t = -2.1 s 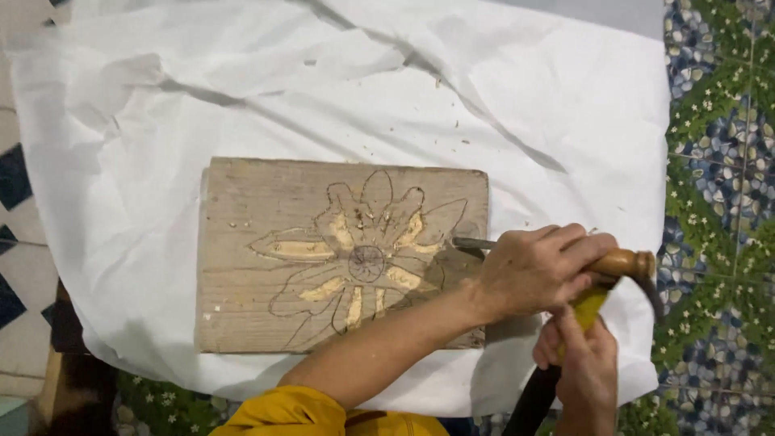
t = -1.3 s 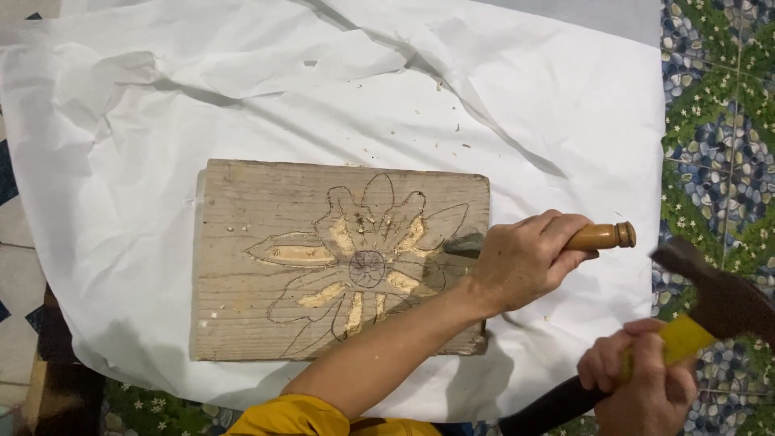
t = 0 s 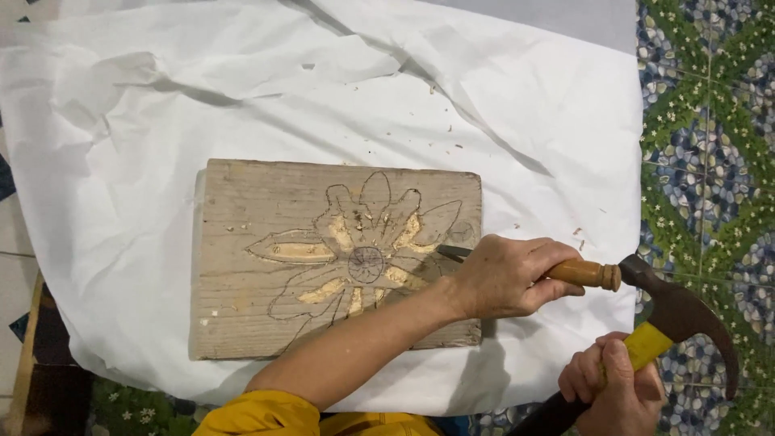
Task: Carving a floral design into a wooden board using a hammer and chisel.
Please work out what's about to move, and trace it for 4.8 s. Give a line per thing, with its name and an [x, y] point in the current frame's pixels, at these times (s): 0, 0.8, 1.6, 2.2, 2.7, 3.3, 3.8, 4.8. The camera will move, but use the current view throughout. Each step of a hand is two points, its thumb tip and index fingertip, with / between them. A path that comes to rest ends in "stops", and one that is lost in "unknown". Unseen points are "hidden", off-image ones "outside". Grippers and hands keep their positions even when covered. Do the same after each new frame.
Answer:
wooden-handled chisel: [529, 264] [528, 270] [519, 268] [512, 267] [519, 271] [510, 254] [454, 174] [409, 245]
yellow and black claw hammer: [627, 358] [642, 394] [607, 385] [598, 383] [594, 380] [583, 368] [578, 366] [554, 364]
left hand: [574, 290]/[572, 263] [573, 301]/[558, 288] [554, 291]/[546, 276] [541, 285]/[536, 276] [550, 283]/[543, 280] [540, 266]/[537, 256] [485, 176]/[477, 152] [442, 253]/[438, 241]
right hand: [617, 343]/[606, 340] [620, 376]/[607, 378] [592, 371]/[585, 380] [586, 369]/[579, 379] [580, 365]/[574, 373] [575, 349]/[564, 350] [566, 345]/[565, 341] [544, 345]/[537, 341]

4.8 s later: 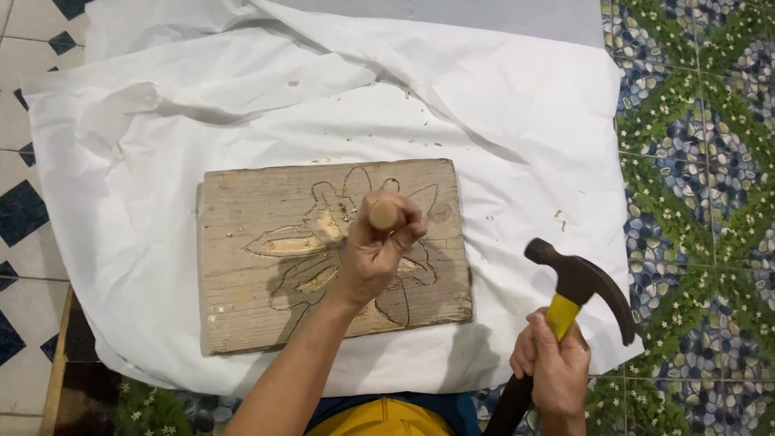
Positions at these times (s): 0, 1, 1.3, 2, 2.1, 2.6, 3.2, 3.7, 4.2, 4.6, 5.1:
wooden-handled chisel: [390, 220] [368, 199] [375, 201] [382, 203] [383, 203] [353, 195] [388, 226] [296, 159] [313, 157] [345, 161] [340, 152]
yellow and black claw hammer: [547, 335] [522, 262] [509, 268] [486, 260] [475, 243] [529, 243] [525, 241] [536, 266] [534, 253] stops
wooden board with flower carving: [335, 254] [335, 254] [335, 254] [335, 254] [335, 254] [335, 254] [335, 254] [335, 254] [340, 248] [345, 252] [340, 239]
left hand: [420, 226]/[413, 214] [398, 202]/[389, 191] [404, 205]/[401, 194] [412, 207]/[406, 207] [404, 213]/[407, 184] [334, 172]/[341, 178] [422, 234]/[416, 220] [329, 140]/[321, 130] [358, 158]/[346, 158] [382, 168]/[364, 170] [379, 164]/[364, 159]
right hand: [536, 318]/[530, 315] [490, 273]/[484, 259] [480, 276]/[476, 257] [447, 271]/[439, 232] [441, 260]/[439, 240] [502, 229]/[494, 236] [510, 224]/[523, 216] [498, 219]/[508, 204] [451, 240]/[469, 217] [456, 250]/[465, 228] [548, 282]/[541, 268]

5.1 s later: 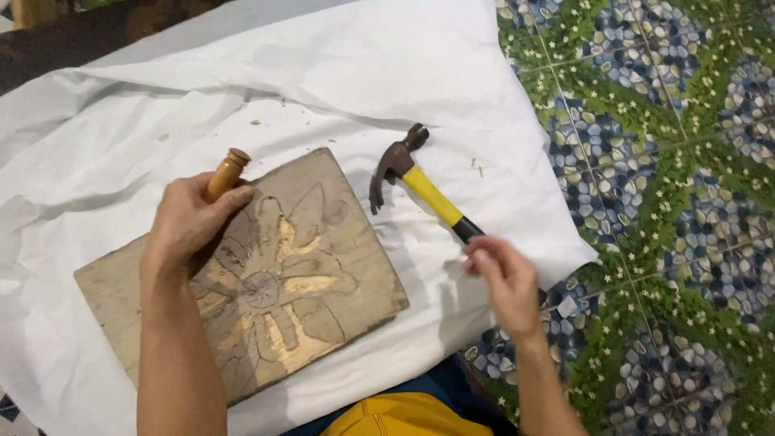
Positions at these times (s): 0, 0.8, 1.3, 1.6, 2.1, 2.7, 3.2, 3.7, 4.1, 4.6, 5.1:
wooden-handled chisel: [211, 199] [188, 213] [232, 221] [249, 186] [269, 190] [270, 191] [277, 193] stops
wooden board with flower carving: [245, 285] [287, 308] [261, 302] stops
blue-backed sandpaper piece: hidden [352, 184] [433, 206] [357, 251] [372, 246] [356, 258] [365, 253] [358, 252] [323, 260] [305, 234] [335, 263]
left hand: [256, 196]/[245, 195] [232, 217]/[229, 210] [275, 210]/[260, 220] [280, 180]/[274, 167] [307, 172]/[289, 165] [297, 162]/[289, 168] [300, 162]/[293, 168] [297, 162]/[289, 167] [294, 164]/[287, 168] [299, 162]/[291, 167] [300, 159]/[290, 165]
right hand: [479, 252]/[469, 239] [315, 217]/[315, 199] [435, 203]/[445, 194] [367, 256]/[356, 255] [379, 244]/[359, 239] [347, 254]/[345, 246] [360, 251]/[355, 237] [356, 262]/[361, 251] [320, 256]/[323, 255] [309, 237]/[300, 231] [327, 254]/[325, 248]

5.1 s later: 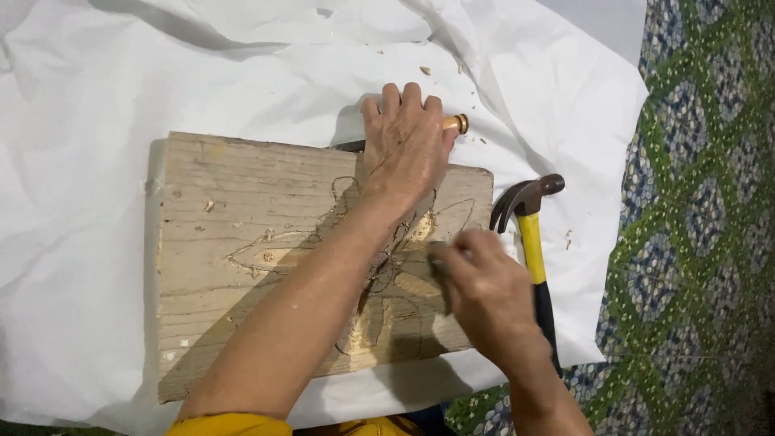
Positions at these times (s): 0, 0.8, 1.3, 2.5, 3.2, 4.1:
blue-backed sandpaper piece: [441, 274] [426, 258] [438, 260] [414, 226] [444, 233] [440, 262]
right hand: [432, 257]/[434, 250] [435, 257]/[432, 258] [441, 257]/[443, 258] [416, 234]/[409, 230] [451, 244]/[440, 230] [436, 267]/[433, 251]

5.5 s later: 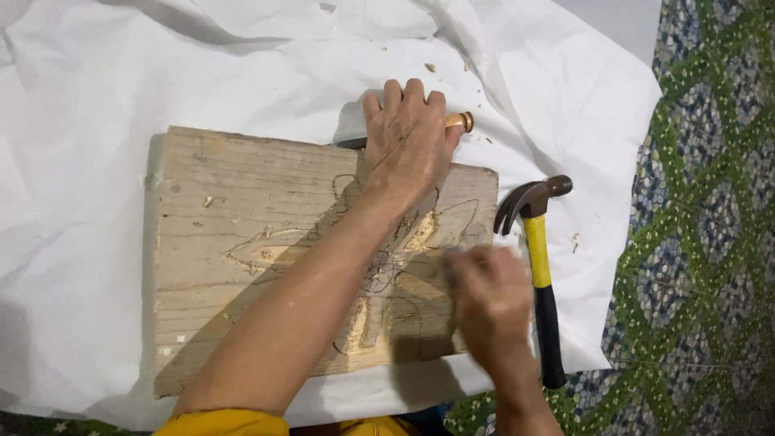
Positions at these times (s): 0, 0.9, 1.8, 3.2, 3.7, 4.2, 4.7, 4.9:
wooden-handled chisel: [398, 134] [412, 113] [416, 109] [402, 108] stops
blue-backed sandpaper piece: [451, 268] [458, 248] [431, 253] [441, 249] [429, 252] [434, 251] [449, 250] [431, 253]
left hand: [456, 127]/[437, 122] [470, 120]/[444, 105] [476, 118]/[449, 105] [466, 117]/[440, 104] stops
right hand: [443, 254]/[447, 257] [468, 254]/[455, 247] [438, 249]/[428, 241] [450, 239]/[437, 231] [419, 246]/[423, 233] [423, 248]/[422, 236] [434, 248]/[441, 233] [411, 253]/[419, 236]

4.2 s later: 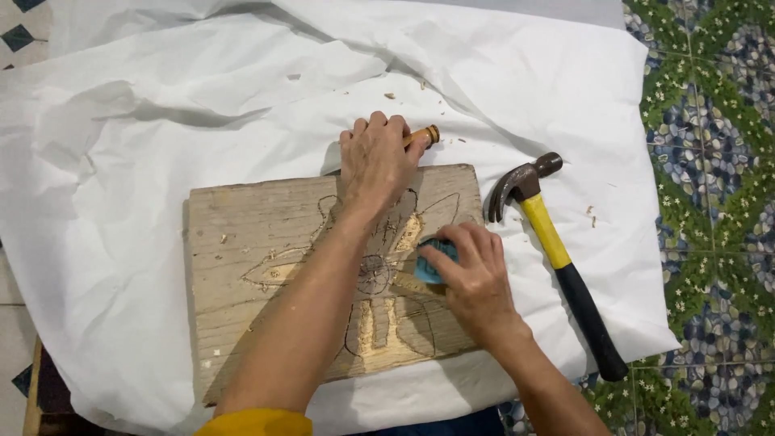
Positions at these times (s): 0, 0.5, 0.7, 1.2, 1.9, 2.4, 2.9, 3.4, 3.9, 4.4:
wooden-handled chisel: [380, 154] [381, 154] [380, 155] [381, 153] [388, 156] [368, 144] stops
blue-backed sandpaper piece: [434, 262] [449, 257] [436, 265] [466, 256] [435, 264] [414, 244] [417, 237] [472, 249] [437, 250] [436, 249]
left hand: [425, 140]/[404, 140] [425, 140]/[404, 139] [424, 140]/[405, 140] [425, 140]/[406, 139] [430, 148]/[417, 137] [428, 170]/[420, 157] [420, 164]/[413, 147] [433, 176]/[420, 155] [431, 175]/[416, 157] [429, 173]/[415, 159]
right hand: [422, 262]/[420, 251] [434, 259]/[438, 245] [419, 270]/[421, 252] [444, 262]/[452, 242] [416, 270]/[420, 251] [411, 250]/[412, 227] [423, 229]/[426, 224] [475, 239]/[459, 227] [434, 248]/[430, 234] [425, 248]/[423, 237]

